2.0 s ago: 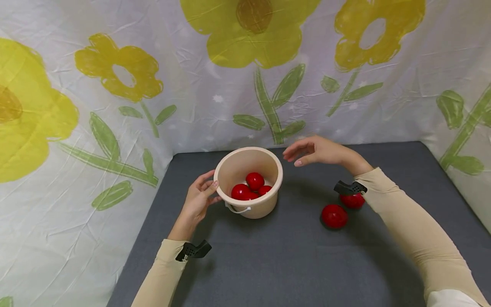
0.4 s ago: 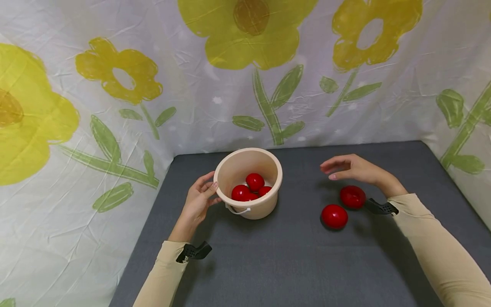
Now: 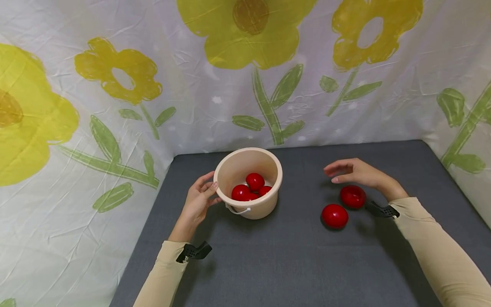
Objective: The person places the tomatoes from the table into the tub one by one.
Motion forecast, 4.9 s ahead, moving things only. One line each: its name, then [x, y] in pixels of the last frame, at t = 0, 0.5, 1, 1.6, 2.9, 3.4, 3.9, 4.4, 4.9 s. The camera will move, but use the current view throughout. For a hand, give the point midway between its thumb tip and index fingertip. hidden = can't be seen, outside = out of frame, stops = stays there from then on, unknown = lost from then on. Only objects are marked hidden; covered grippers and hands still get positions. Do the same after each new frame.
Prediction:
red tomato: [353, 197] [353, 197] [353, 197] [353, 197] [348, 190] [335, 179] [321, 171] [312, 164] [302, 157]
right hand: [323, 176] [324, 181] [327, 186] [336, 190] [340, 186] [328, 175] [315, 166] [305, 159] [294, 152]

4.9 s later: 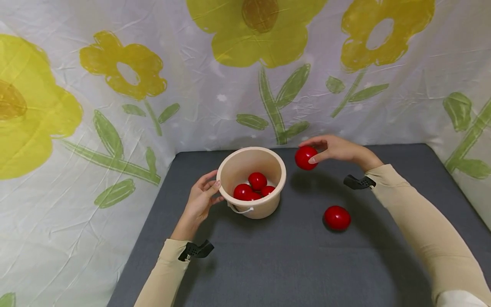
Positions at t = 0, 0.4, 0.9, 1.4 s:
red tomato: [307, 158] [295, 152] [286, 148] [277, 145]
right hand: [299, 153] [287, 148] [279, 142] [270, 140]

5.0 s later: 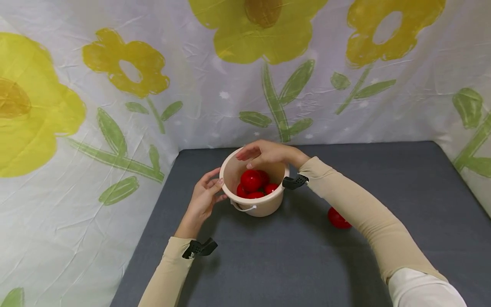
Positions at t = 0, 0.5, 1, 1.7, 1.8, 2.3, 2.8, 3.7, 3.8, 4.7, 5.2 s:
red tomato: [339, 218] [339, 218] [339, 218] [339, 218] [339, 218] [341, 217] [340, 210] [313, 167] [309, 166] [273, 155] [264, 162]
right hand: [237, 162] [255, 155] [304, 169] [327, 205] [327, 207] [331, 215] [330, 207] [303, 164] [299, 162] [265, 151] [256, 158]

